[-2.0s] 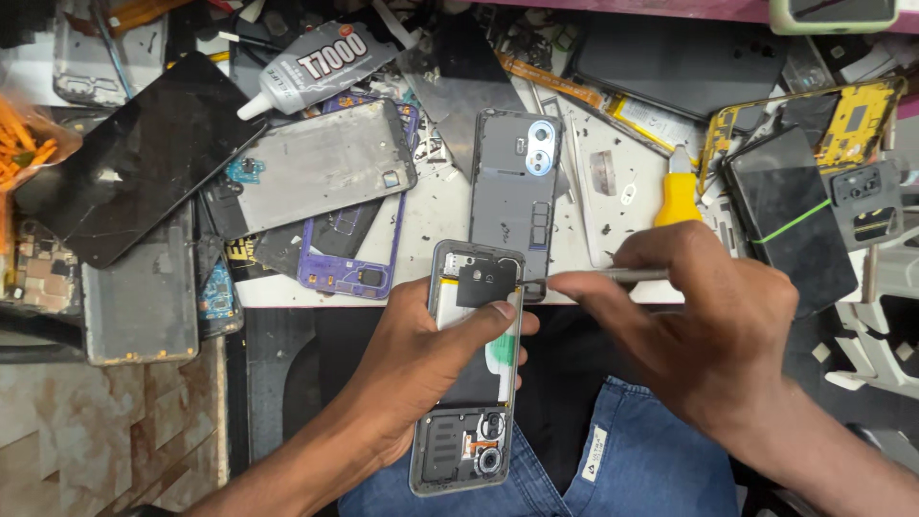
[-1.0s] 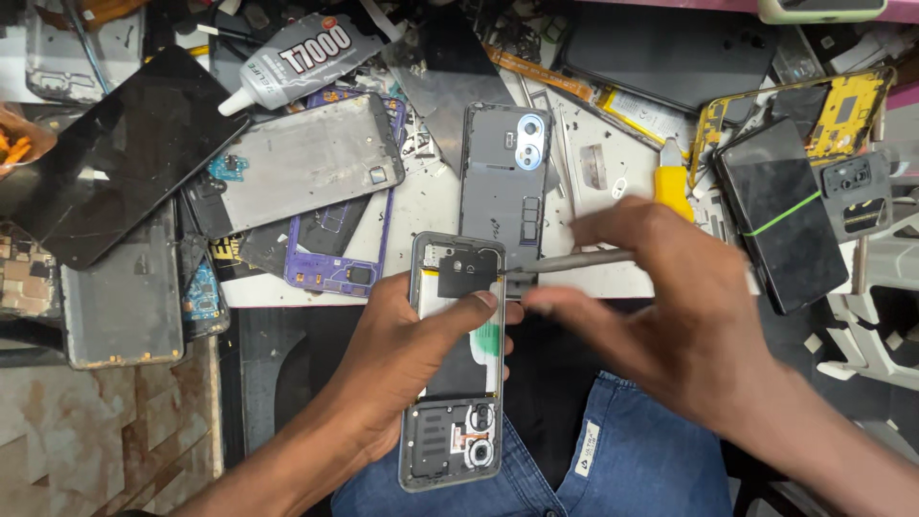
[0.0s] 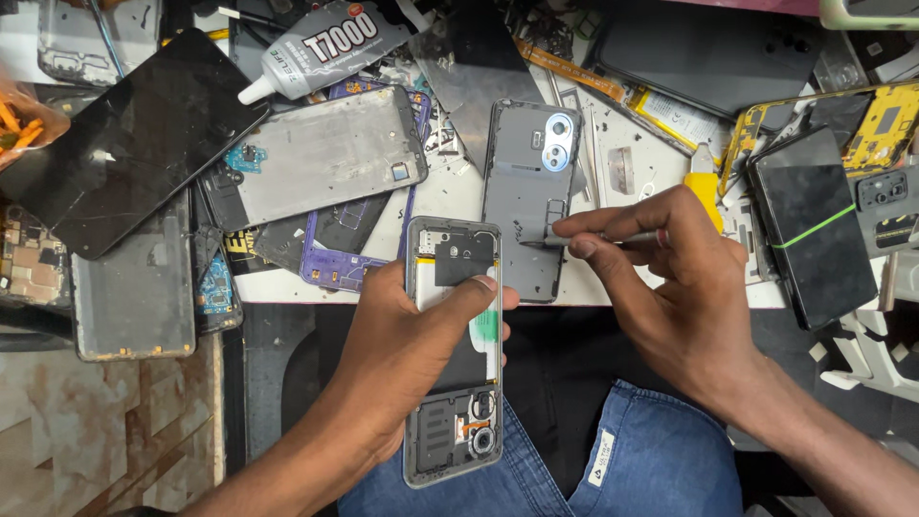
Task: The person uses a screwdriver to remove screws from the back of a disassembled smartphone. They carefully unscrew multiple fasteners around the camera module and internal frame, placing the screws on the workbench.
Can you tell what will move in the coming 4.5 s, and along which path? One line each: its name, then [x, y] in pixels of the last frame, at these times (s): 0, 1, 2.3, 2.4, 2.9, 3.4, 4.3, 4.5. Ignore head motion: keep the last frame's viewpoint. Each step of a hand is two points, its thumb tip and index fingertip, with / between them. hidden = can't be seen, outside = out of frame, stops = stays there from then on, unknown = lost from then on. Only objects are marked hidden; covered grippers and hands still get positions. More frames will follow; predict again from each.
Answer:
silver precision screwdriver with red cap: [600, 238] [625, 233] [613, 239] [608, 238] [624, 232] [625, 223] stops
left hand: [491, 282]/[499, 280] [495, 287]/[502, 287] [496, 289]/[504, 288] [497, 289]/[505, 290] [493, 292]/[502, 290] [503, 300]/[510, 296] stops
right hand: [587, 239]/[620, 226] [625, 226]/[666, 213] [600, 233]/[630, 218] [594, 234]/[624, 219] [620, 219]/[652, 203] [631, 206]/[654, 190] stops

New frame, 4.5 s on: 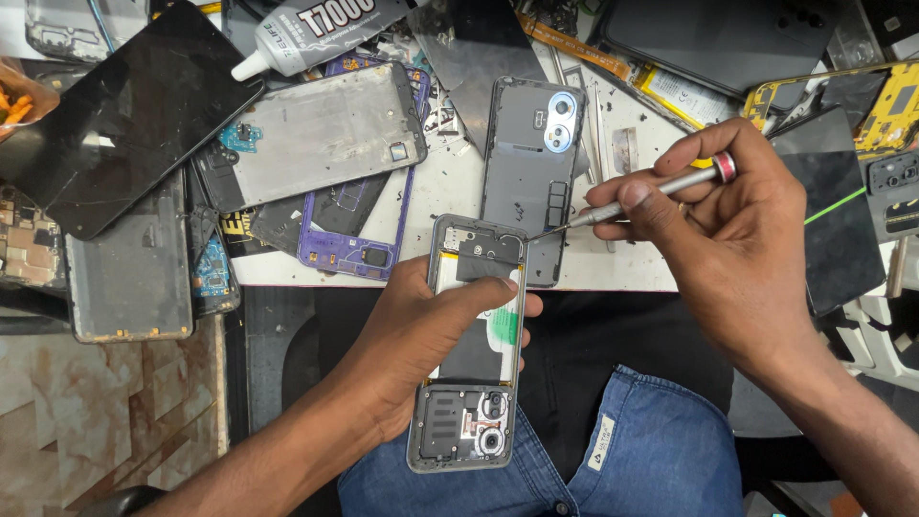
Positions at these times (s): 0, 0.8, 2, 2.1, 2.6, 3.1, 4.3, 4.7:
silver precision screwdriver with red cap: [633, 203] [629, 212] [620, 228] [627, 226] [608, 221] [629, 200] [613, 203] [622, 209]
right hand: [640, 184]/[663, 165] [625, 201]/[662, 179] [585, 250]/[616, 185] [583, 249]/[634, 180] [587, 244]/[627, 190] [602, 199]/[649, 175] [617, 196]/[644, 182] [633, 195]/[655, 178]

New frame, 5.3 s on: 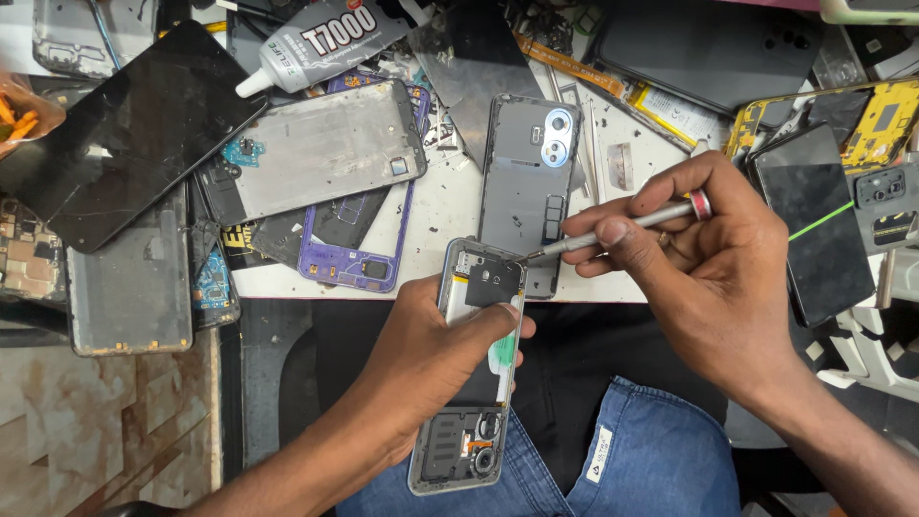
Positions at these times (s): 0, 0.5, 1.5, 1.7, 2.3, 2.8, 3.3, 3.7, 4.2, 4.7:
right hand: [622, 218]/[641, 201] [624, 211]/[644, 196] [634, 208]/[657, 194] [635, 205]/[657, 194] [629, 207]/[650, 193] [629, 205]/[650, 193] [628, 206]/[649, 191] [621, 220]/[650, 202] [617, 214]/[646, 197] [590, 241]/[632, 205]

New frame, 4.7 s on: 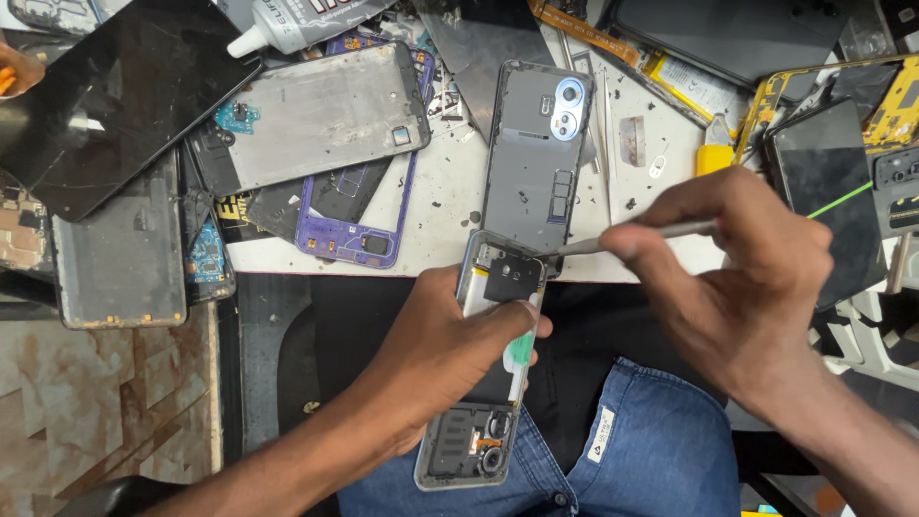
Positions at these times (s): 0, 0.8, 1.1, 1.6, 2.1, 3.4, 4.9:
opened smartphone with exposed internals: [482, 359] [485, 361] [496, 387] [501, 382] [497, 374] [487, 378] [482, 364]
silver precision screwdriver with red cap: [636, 238] [635, 245] [633, 234] [644, 245] [648, 255] [640, 221] [624, 250]
left hand: [530, 314]/[535, 308] [532, 315]/[539, 316] [549, 344]/[550, 354] [559, 338]/[557, 317] [554, 326]/[558, 306] [539, 321]/[542, 322] [531, 320]/[533, 326]
right hand: [605, 231]/[652, 193] [601, 259]/[642, 214] [600, 280]/[643, 187] [615, 286]/[682, 213] [618, 277]/[704, 231] [629, 214]/[686, 198] [624, 246]/[661, 218]

